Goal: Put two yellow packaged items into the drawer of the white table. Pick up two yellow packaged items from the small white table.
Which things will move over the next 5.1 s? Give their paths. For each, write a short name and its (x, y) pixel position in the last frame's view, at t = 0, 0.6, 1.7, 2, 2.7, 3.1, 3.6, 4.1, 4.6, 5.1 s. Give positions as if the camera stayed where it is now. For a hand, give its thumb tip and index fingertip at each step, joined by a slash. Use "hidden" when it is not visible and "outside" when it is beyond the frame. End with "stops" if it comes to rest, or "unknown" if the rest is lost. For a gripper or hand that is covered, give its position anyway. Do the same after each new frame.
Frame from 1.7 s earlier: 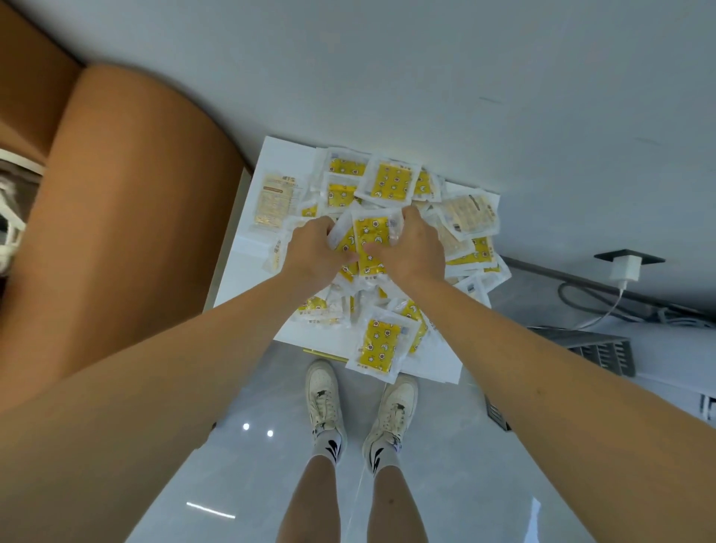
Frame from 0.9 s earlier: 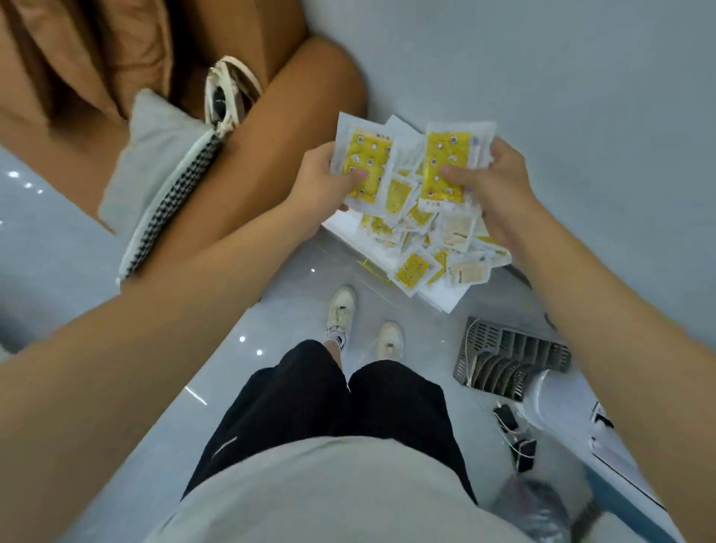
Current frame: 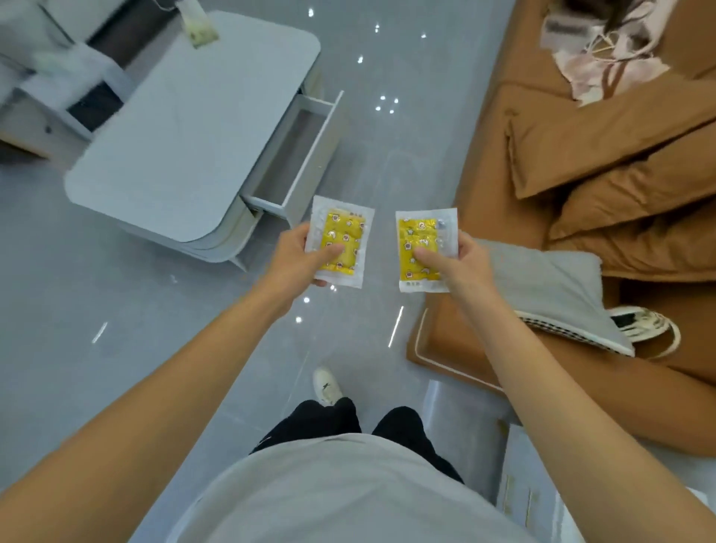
yellow packet with white border: (341, 242) (270, 113) (282, 163) (273, 180) hidden hidden hidden hidden hidden hidden
yellow packet with white border: (424, 250) (322, 95) (298, 146) (290, 160) hidden hidden hidden hidden hidden hidden
left hand: (343, 247)/(339, 235) (267, 101)/(266, 96) (280, 153)/(274, 157) (280, 168)/(272, 177) (209, 129)/(186, 142) (124, 309)/(89, 357) outside outside outside outside
right hand: (414, 257)/(422, 241) (314, 87)/(315, 79) (298, 135)/(294, 133) (295, 147)/(291, 146) (216, 112)/(205, 119) (133, 277)/(97, 294) outside outside outside outside

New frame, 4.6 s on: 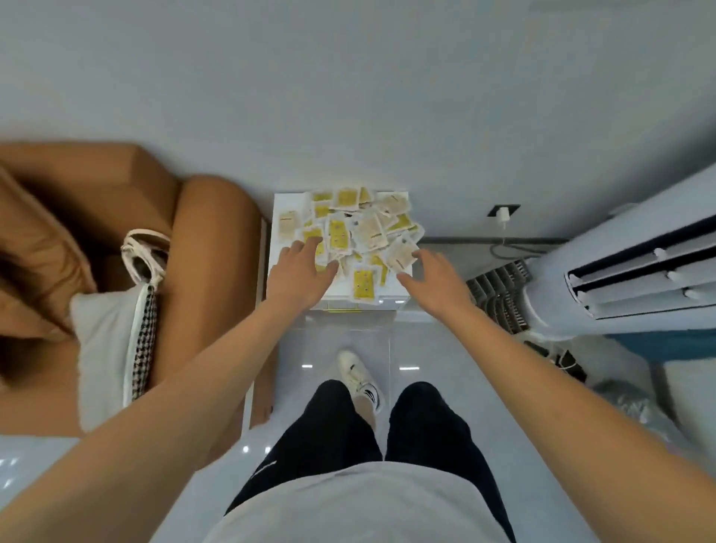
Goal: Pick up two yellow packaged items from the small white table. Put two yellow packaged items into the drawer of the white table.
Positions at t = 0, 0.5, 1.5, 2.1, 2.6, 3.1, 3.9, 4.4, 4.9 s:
yellow packet with white border: (338, 234) (338, 234) (317, 217) (68, 464) outside outside outside outside outside
pale yellow packet with barcode: (368, 231) (368, 231) (360, 213) (112, 358) outside outside outside outside outside
left hand: (335, 260)/(320, 238) (334, 233)/(316, 227) (328, 213)/(315, 209) (70, 452)/(13, 469) outside outside outside outside outside
right hand: (399, 274)/(414, 256) (356, 228)/(375, 213) (343, 208)/(355, 202) (94, 378)/(62, 364) outside outside outside outside outside

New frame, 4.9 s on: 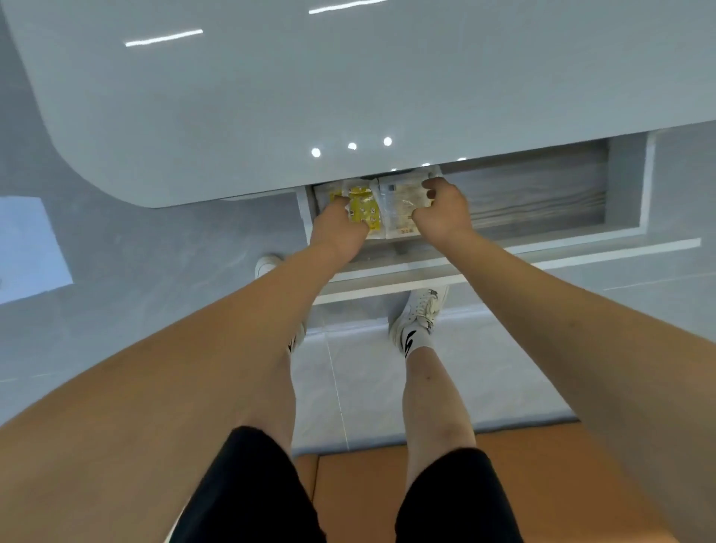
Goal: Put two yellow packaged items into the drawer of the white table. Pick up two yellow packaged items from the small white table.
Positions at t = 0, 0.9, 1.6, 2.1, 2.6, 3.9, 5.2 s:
yellow packet with white border: (362, 208) (355, 225) stops

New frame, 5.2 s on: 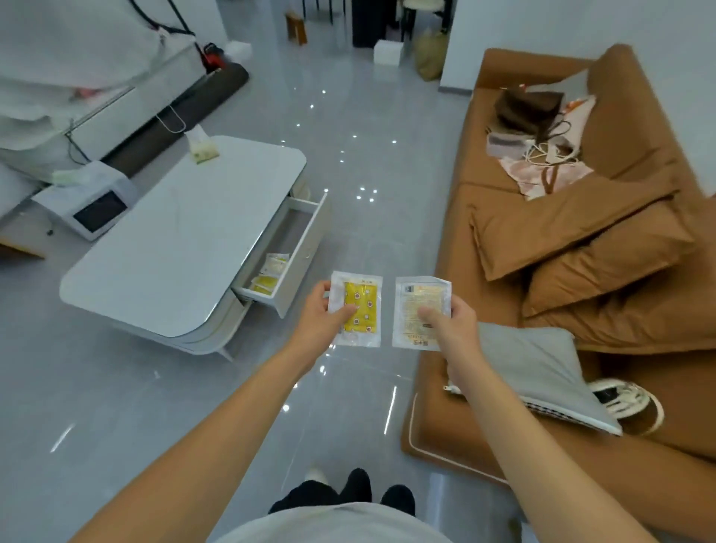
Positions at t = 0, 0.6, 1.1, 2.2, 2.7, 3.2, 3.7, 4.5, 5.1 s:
yellow packet with white border: (357, 307) (254, 207) (232, 207) (264, 268) (262, 261) (262, 261) hidden hidden hidden
pale yellow packet with barcode: (422, 312) (303, 184) (258, 185) (272, 253) stops
left hand: (355, 307)/(345, 291) (251, 210)/(243, 207) (231, 212)/(223, 210) (271, 269)/(260, 274) (224, 210)/(209, 217) (197, 224)/(166, 238) (227, 459)/(199, 520) outside outside
right hand: (422, 313)/(423, 300) (306, 186)/(301, 179) (261, 186)/(256, 182) (281, 249)/(274, 246) (235, 201)/(223, 205) (195, 210)/(174, 218) (199, 426)/(165, 457) outside outside

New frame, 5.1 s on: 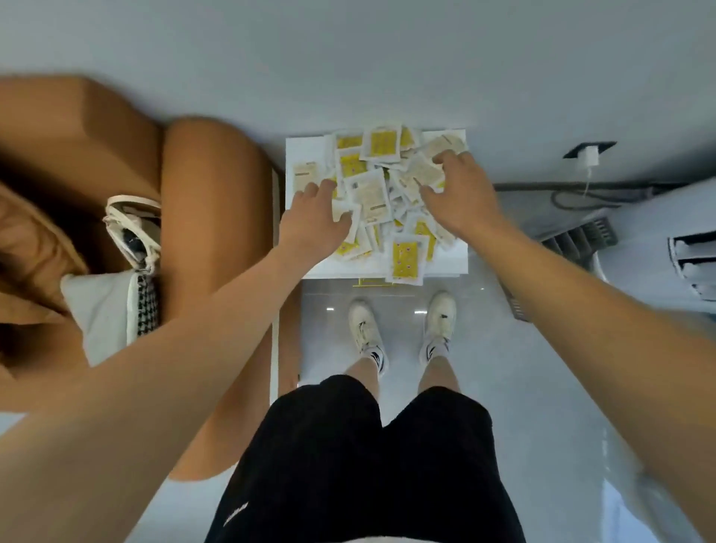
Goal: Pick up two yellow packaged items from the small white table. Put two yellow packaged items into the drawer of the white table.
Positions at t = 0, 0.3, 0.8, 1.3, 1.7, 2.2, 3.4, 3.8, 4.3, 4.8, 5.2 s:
pale yellow packet with barcode: (345, 218) (345, 218) (339, 219) (331, 216) (304, 199) outside outside outside outside outside outside
yellow packet with white border: (383, 142) (383, 142) (375, 151) (369, 155) (346, 154) outside outside outside outside outside outside
left hand: (346, 211)/(333, 184) (340, 216)/(332, 190) (342, 220)/(328, 203) (317, 204)/(312, 209) (281, 195)/(287, 191) outside outside outside outside outside outside
right hand: (424, 185)/(436, 161) (391, 163)/(393, 139) (364, 175)/(371, 151) (378, 172)/(377, 133) (345, 156)/(346, 150) outside outside outside outside outside outside

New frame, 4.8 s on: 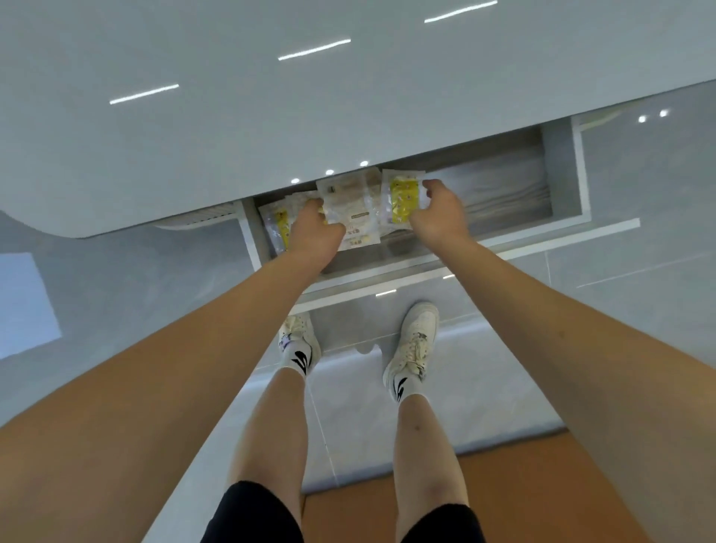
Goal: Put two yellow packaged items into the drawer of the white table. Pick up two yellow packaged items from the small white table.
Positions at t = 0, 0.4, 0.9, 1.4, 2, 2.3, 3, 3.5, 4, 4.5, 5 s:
pale yellow packet with barcode: (351, 208) (354, 229) (354, 229) hidden hidden hidden hidden hidden hidden hidden hidden
yellow packet with white border: (404, 199) (412, 303) hidden hidden hidden hidden hidden hidden hidden hidden hidden
left hand: (340, 229)/(326, 203) (200, 270)/(178, 190) unknown
right hand: (414, 216)/(423, 186) (339, 206)/(332, 142) unknown

